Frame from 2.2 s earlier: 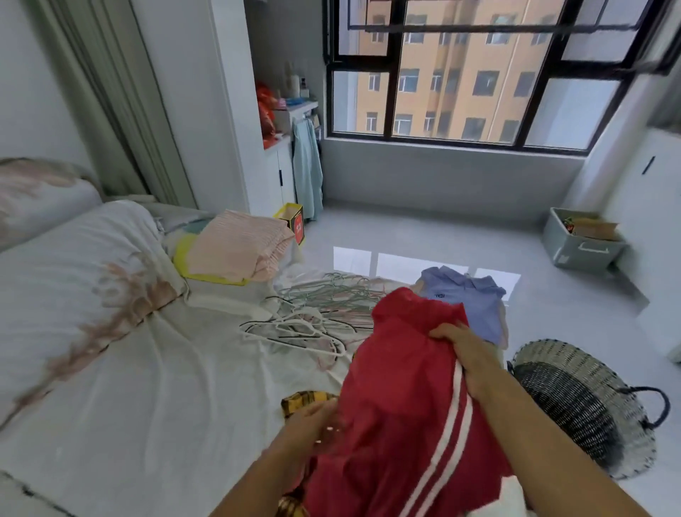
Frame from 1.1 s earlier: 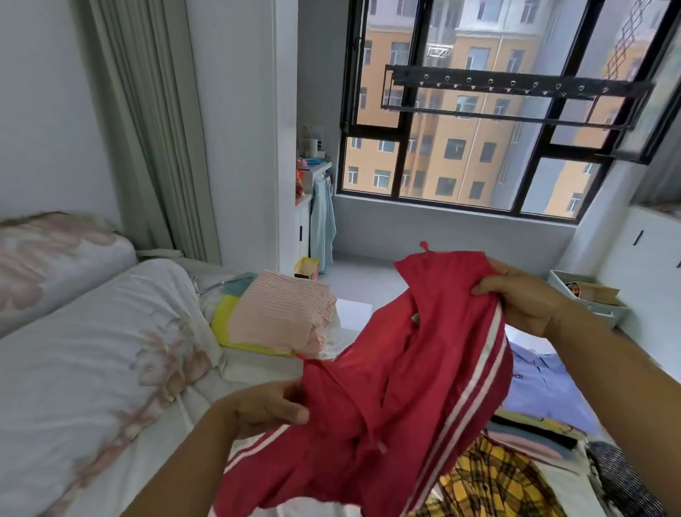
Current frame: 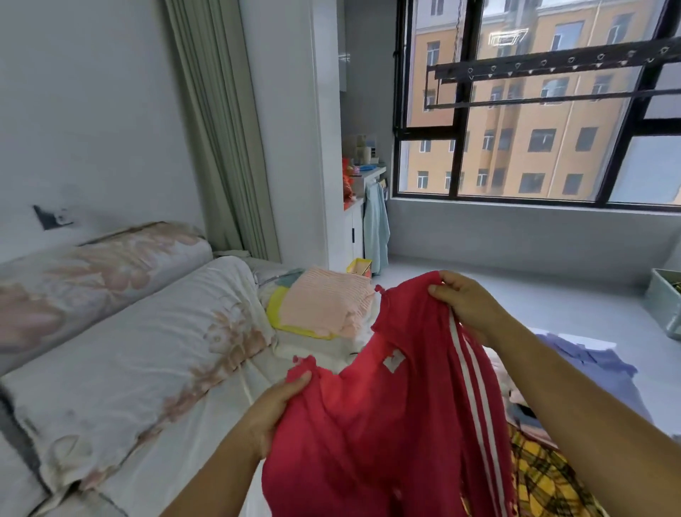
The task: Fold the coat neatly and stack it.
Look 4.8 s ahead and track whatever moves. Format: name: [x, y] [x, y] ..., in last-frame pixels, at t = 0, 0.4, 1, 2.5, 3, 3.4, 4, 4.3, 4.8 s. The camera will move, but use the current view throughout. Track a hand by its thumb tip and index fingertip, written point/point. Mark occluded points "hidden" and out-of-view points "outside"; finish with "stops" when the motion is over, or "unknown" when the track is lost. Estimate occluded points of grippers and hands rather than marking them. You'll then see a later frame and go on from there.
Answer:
red hooded jacket with white stripes: [388, 426] [380, 427] [312, 431] [315, 472] [315, 458] [322, 459] [328, 469] [327, 475] [316, 456]
left hand: [319, 372]/[329, 379] [283, 338]/[278, 322] [275, 306]/[275, 292] [301, 492]/[305, 487] [318, 461]/[312, 468] [322, 454]/[322, 457] [290, 410]/[291, 410] [294, 403]/[291, 410] [287, 373]/[282, 385]
right hand: [429, 292]/[416, 283] [421, 300]/[424, 294] [375, 328]/[373, 329] [303, 477]/[300, 474] [324, 418]/[322, 418] [329, 417]/[326, 414] [373, 419]/[389, 421] [379, 427]/[381, 432] [379, 412]/[381, 421]

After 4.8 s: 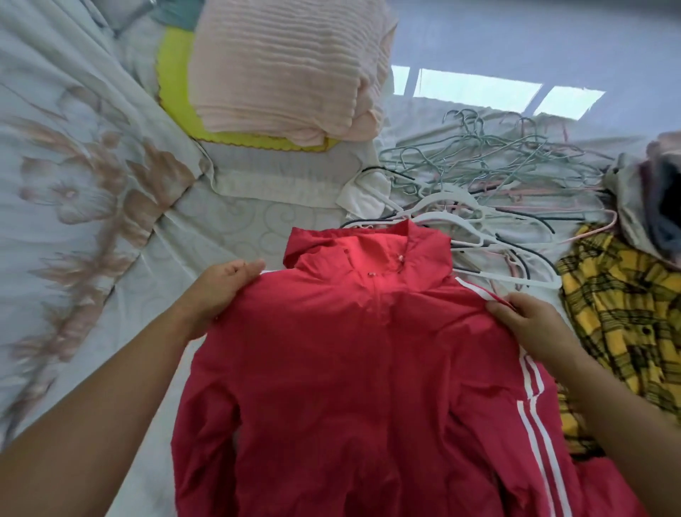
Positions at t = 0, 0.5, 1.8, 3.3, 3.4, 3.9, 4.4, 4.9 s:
red hooded jacket with white stripes: [372, 389] [361, 450] hidden [336, 362] [335, 360] [336, 358] [339, 363] [340, 356]
left hand: [272, 262]/[267, 282] [66, 302]/[28, 313] unknown
right hand: [484, 303]/[492, 319] [635, 293]/[664, 329] unknown

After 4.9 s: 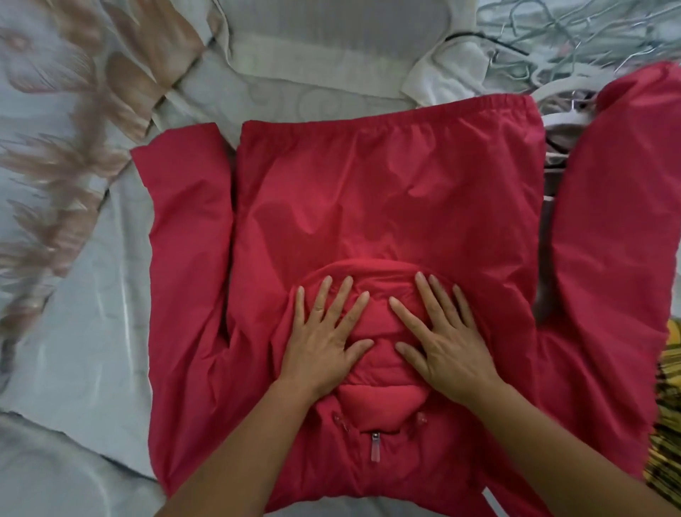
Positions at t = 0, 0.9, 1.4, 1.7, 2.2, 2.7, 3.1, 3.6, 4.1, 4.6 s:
red hooded jacket with white stripes: [388, 304] [389, 304] [385, 305] [383, 302] [382, 305] [376, 322] [399, 325] [402, 327] [404, 315] [476, 311]
left hand: [369, 337]/[362, 288] [304, 318]/[278, 278] [223, 372]/[206, 379] [295, 299]/[272, 267] [185, 253]/[151, 246] [244, 230]/[223, 167] [242, 377]/[233, 355] [263, 443]/[234, 412] [233, 352]/[219, 348] [395, 329]/[380, 288]
right hand: [397, 338]/[394, 293] [443, 278]/[457, 242] [387, 270]/[394, 235] [369, 285]/[377, 247] [355, 310]/[362, 269] [376, 265]/[365, 253] [478, 291]/[483, 259] [509, 259]/[507, 248] [492, 277]/[488, 266] [592, 231]/[587, 222]

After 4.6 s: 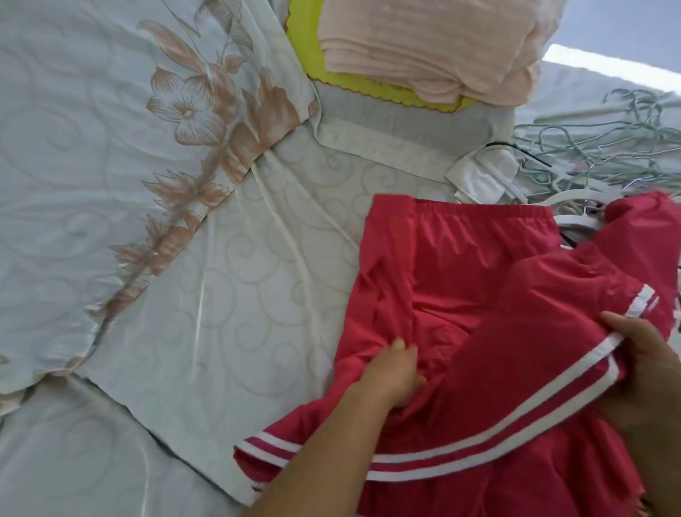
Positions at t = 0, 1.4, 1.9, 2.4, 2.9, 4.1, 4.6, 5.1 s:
red hooded jacket with white stripes: [490, 362] [467, 363] [452, 355] [464, 362] [480, 378] [441, 369] [413, 371] [409, 370]
left hand: [418, 367]/[409, 330] [346, 478]/[357, 468] outside/[350, 483] outside/[329, 504] [409, 456]/[405, 396] [410, 338]/[371, 317] [280, 359]/[287, 339] [279, 336]/[295, 332]
right hand: [584, 311]/[578, 303] [427, 187]/[440, 173] [362, 338]/[374, 302] [360, 349]/[375, 323] [522, 377]/[535, 365] [539, 296]/[562, 302] [432, 244]/[458, 220] [493, 390]/[487, 351]

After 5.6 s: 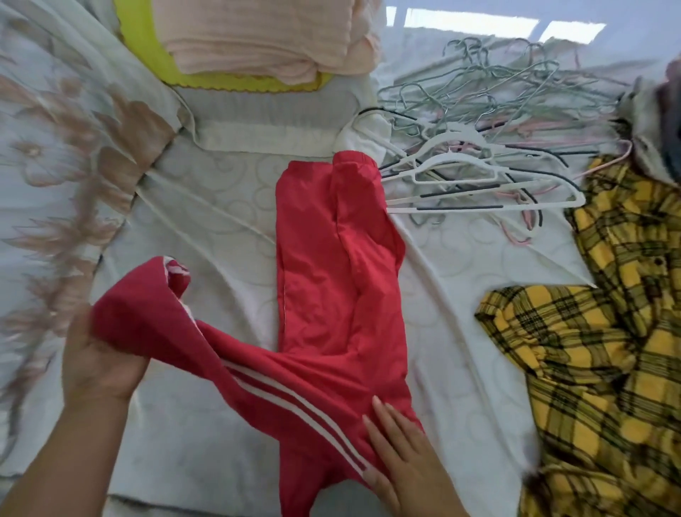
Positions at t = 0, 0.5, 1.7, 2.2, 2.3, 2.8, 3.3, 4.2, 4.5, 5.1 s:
red hooded jacket with white stripes: [335, 341] [328, 348] [345, 326] [348, 329] [348, 331] [349, 323] [344, 305] [342, 303] [347, 319] [353, 373]
left hand: [92, 293]/[112, 278] [26, 296]/[67, 283] [314, 311]/[323, 325] [339, 313]/[333, 317] [333, 312]/[322, 315] [336, 336]/[320, 335] [386, 379]/[374, 337] [329, 357]/[309, 322] [318, 387]/[285, 385] [321, 495]/[295, 471]
right hand: [362, 456]/[360, 417] [371, 450]/[361, 405] [337, 446]/[347, 399] [407, 418]/[389, 403] [403, 427]/[389, 407] [386, 291]/[387, 296] [379, 219]/[387, 218] [350, 278]/[360, 244] [363, 354]/[368, 322] [407, 455]/[422, 412]

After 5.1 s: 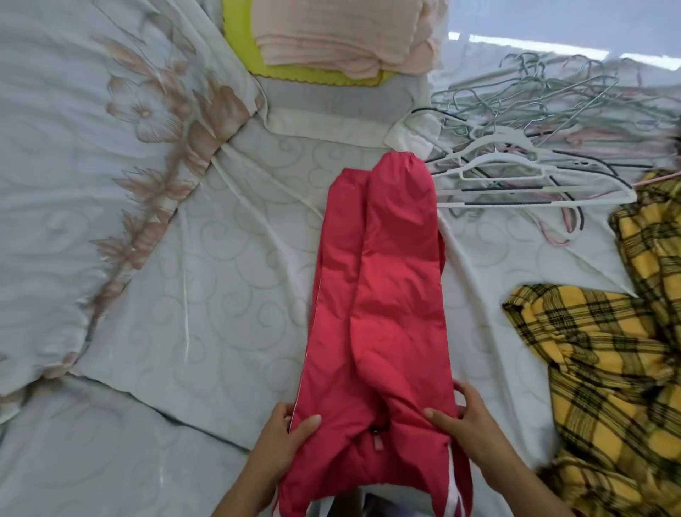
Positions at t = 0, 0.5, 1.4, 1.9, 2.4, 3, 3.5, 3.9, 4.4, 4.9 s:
red hooded jacket with white stripes: [378, 330] [381, 274] [381, 246] [384, 267] [412, 334] outside hidden hidden hidden outside
left hand: [337, 419]/[313, 409] [302, 283]/[316, 276] [328, 209]/[328, 198] [337, 233]/[343, 257] [386, 312]/[358, 295] outside unknown
right hand: [419, 412]/[438, 382] [461, 294]/[452, 299] [409, 208]/[430, 208] [438, 237]/[426, 247] [465, 333]/[460, 334] outside unknown

